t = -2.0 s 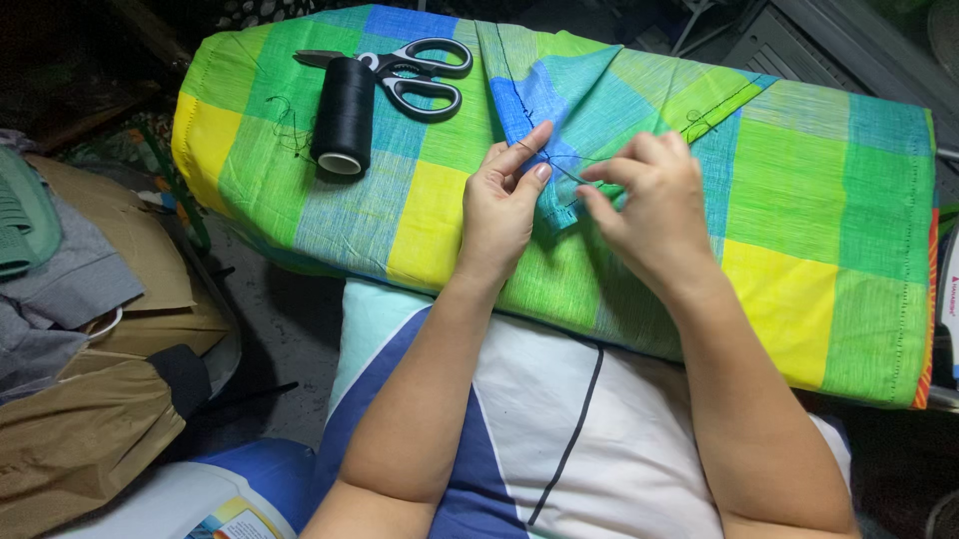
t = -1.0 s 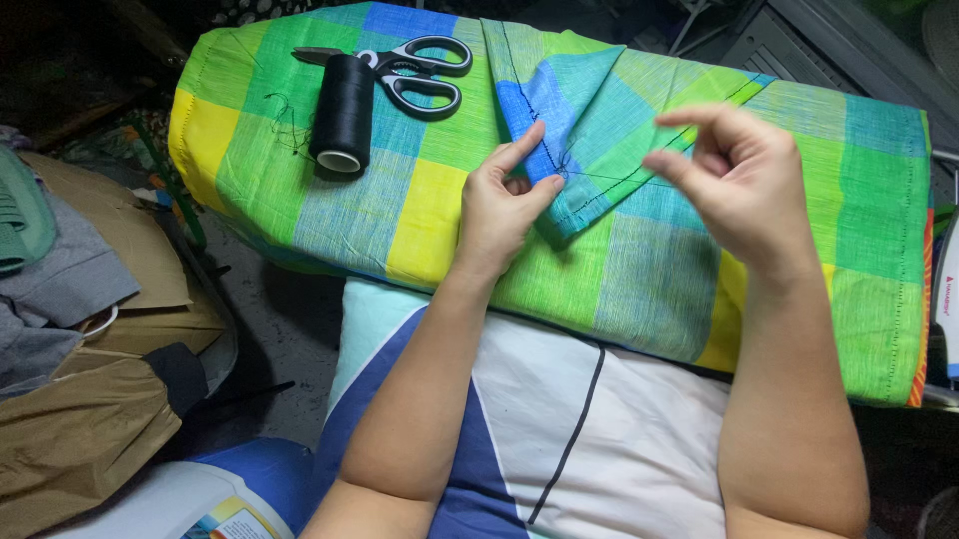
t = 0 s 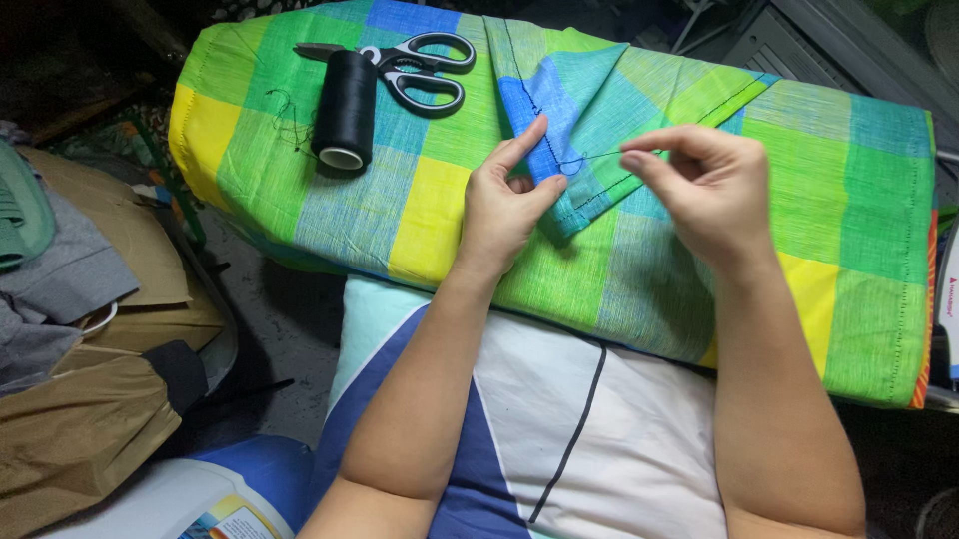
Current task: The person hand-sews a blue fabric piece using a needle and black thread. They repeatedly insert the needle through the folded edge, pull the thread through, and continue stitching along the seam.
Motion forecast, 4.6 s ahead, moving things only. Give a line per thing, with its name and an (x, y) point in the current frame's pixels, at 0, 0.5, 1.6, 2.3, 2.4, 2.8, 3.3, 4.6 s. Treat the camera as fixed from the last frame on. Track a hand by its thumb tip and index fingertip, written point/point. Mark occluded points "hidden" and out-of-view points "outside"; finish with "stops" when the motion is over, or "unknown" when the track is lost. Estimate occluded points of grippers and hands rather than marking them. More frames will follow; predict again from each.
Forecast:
sewing needle with black thread: (614, 154) (710, 203) (579, 163) (580, 163) (580, 165) stops
left hand: (563, 184)/(545, 120) (563, 182)/(543, 122) (569, 180)/(551, 115) (571, 180)/(553, 116) (570, 181)/(553, 117) (571, 182)/(553, 118) (575, 187)/(560, 120) (570, 176)/(572, 145)
right hand: (627, 160)/(628, 151) (737, 198)/(733, 195) (623, 177)/(592, 152) (626, 179)/(594, 154) (625, 179)/(593, 155) (627, 179)/(596, 159) (619, 174)/(596, 160) (590, 177)/(591, 148)

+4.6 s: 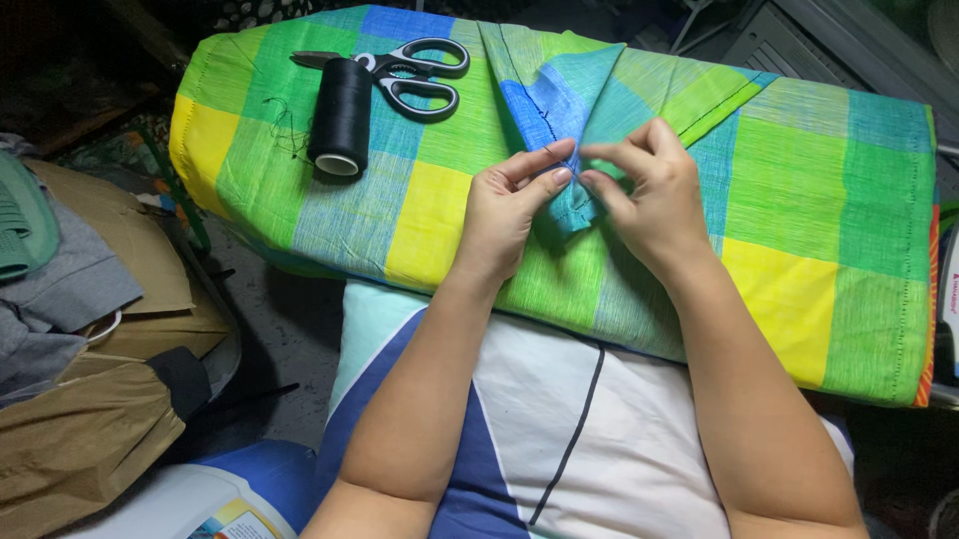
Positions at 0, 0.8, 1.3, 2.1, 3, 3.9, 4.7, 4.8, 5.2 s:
blue, green and yellow checked fabric: (584, 126) (583, 125) (559, 127) (579, 130) stops
sewing needle with black thread: (575, 172) (643, 132) (744, 164) (584, 167) (654, 182) (628, 166) (691, 266) (890, 93) (577, 201)
left hand: (566, 177)/(568, 146) (564, 170)/(570, 135) (536, 166)/(537, 131) (566, 196)/(563, 145) (562, 190)/(543, 129) (569, 192)/(552, 130) (569, 190)/(549, 130) stops
right hand: (586, 178)/(587, 149) (651, 125)/(644, 124) (831, 102)/(815, 86) (583, 179)/(595, 166) (671, 184)/(674, 169) (642, 177)/(647, 169) (715, 243)/(712, 249) (765, 127)/(763, 133) (575, 212)/(595, 203)

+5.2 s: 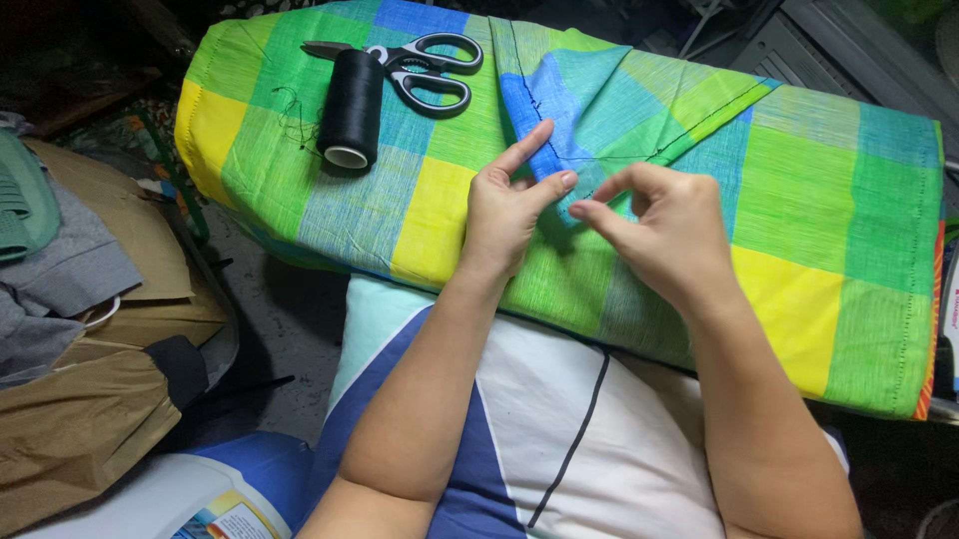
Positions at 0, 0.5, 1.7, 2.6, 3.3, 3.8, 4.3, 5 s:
sewing needle with black thread: (583, 198) (580, 196) (594, 177) (588, 166) (585, 166) (584, 172) stops
left hand: (572, 182)/(552, 125) (567, 179)/(549, 119) (568, 180)/(539, 111) (575, 181)/(563, 120) (575, 180)/(566, 118) (577, 190)/(571, 126) (580, 192)/(578, 131) (573, 180)/(569, 131)
right hand: (580, 208)/(601, 200) (575, 209)/(580, 214) (582, 192)/(597, 215) (622, 180)/(596, 155) (628, 184)/(598, 158) (619, 180)/(599, 162) (615, 183)/(601, 169) (589, 189)/(592, 184)

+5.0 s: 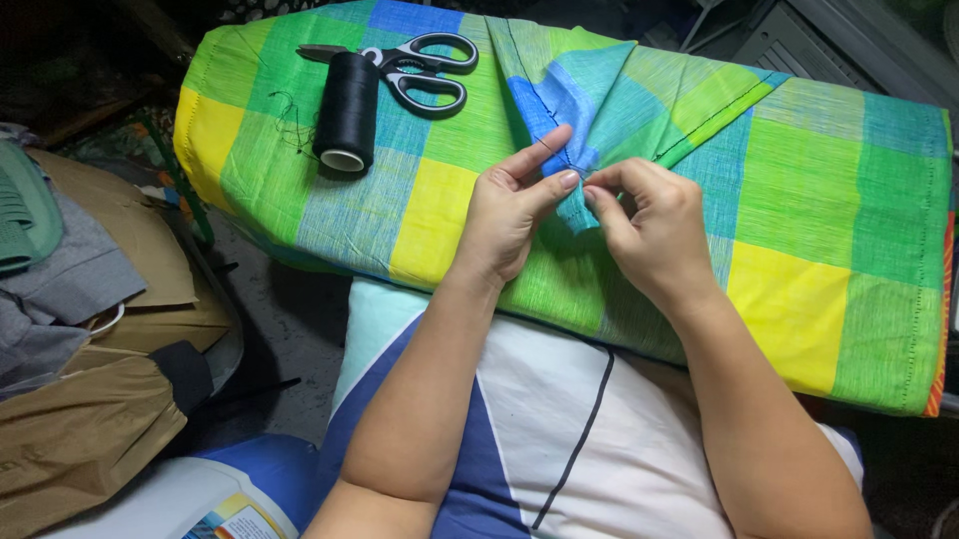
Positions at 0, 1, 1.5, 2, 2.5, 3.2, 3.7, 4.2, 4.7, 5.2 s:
blue, green and yellow checked fabric: (590, 130) (594, 128) (568, 127) (583, 120) (582, 132) stops
sewing needle with black thread: (583, 181) (671, 115) (755, 154) (553, 178) (650, 175) (589, 183) (708, 190) (744, 210) (579, 179) (580, 175)
left hand: (572, 182)/(568, 133) (568, 198)/(587, 148) (552, 170)/(546, 124) (568, 187)/(566, 119) (569, 190)/(547, 122) (566, 189)/(547, 121) (570, 189)/(555, 130) (568, 188)/(549, 131) (573, 188)/(557, 124) (573, 189)/(558, 124)
right hand: (588, 191)/(592, 187) (672, 76)/(677, 33) (775, 130)/(761, 155) (558, 179)/(565, 164) (652, 193)/(668, 154) (598, 187)/(598, 176) (729, 197)/(735, 179) (774, 150)/(768, 154) (605, 189)/(594, 181) (608, 184)/(592, 169)

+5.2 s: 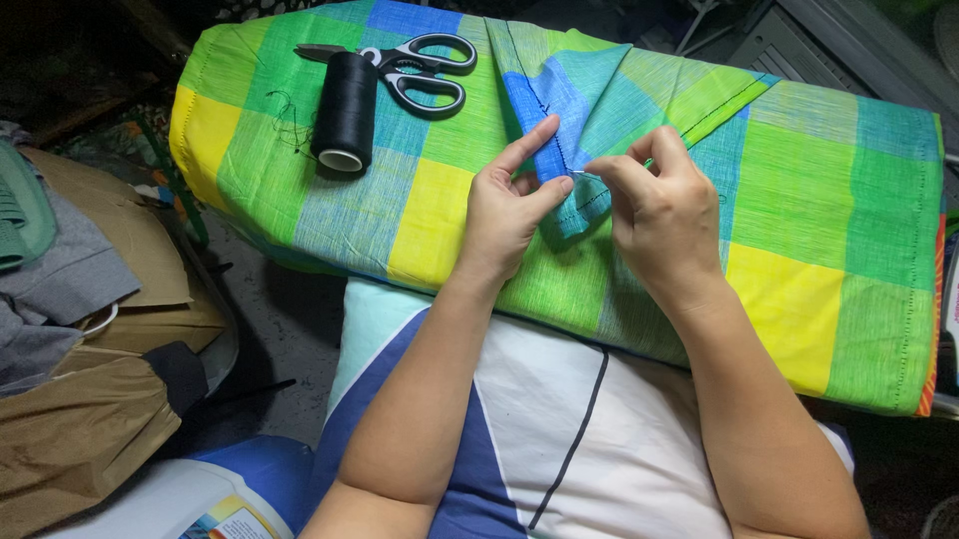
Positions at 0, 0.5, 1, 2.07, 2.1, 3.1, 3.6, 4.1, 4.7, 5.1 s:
sewing needle with black thread: (578, 172) (579, 171) (585, 174) (584, 177) (584, 177) (577, 175) (596, 160) (660, 164) (657, 140) (580, 181)
left hand: (571, 186)/(556, 121) (571, 185)/(556, 120) (575, 190)/(566, 126) (576, 183)/(574, 144) (576, 183)/(575, 146) (571, 174)/(574, 142) (581, 186)/(592, 155) (552, 157)/(554, 124) (550, 159)/(548, 130) (573, 173)/(573, 140)
right hand: (606, 181)/(591, 166) (613, 181)/(595, 170) (621, 177)/(606, 171) (594, 187)/(594, 163) (593, 184)/(590, 161) (585, 199)/(590, 177) (610, 161)/(607, 166) (746, 107)/(717, 94) (675, 159)/(676, 148) (587, 192)/(598, 185)

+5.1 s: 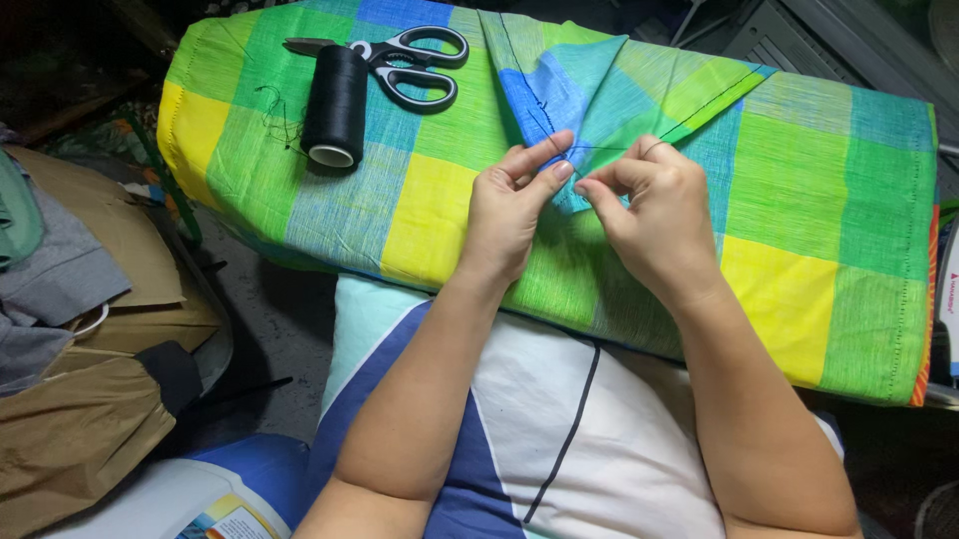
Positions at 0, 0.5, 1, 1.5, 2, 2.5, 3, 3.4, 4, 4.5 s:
sewing needle with black thread: (575, 178) (741, 170) (563, 158) (666, 184) (594, 176) (694, 158) (720, 257) (642, 208) (575, 165) (577, 166)
left hand: (568, 171)/(568, 138) (563, 168)/(556, 122) (575, 187)/(563, 127) (572, 186)/(557, 124) (571, 182)/(555, 123) (569, 184)/(554, 125) (569, 183)/(551, 126) (568, 181)/(552, 122) (571, 176)/(554, 114) (571, 179)/(555, 115)
right hand: (582, 189)/(593, 182) (749, 122)/(763, 113) (568, 157)/(574, 153) (682, 179)/(689, 170) (610, 192)/(617, 157) (719, 157)/(715, 157) (776, 249)/(758, 245) (782, 96)/(794, 68) (613, 180)/(585, 156) (616, 183)/(586, 159)

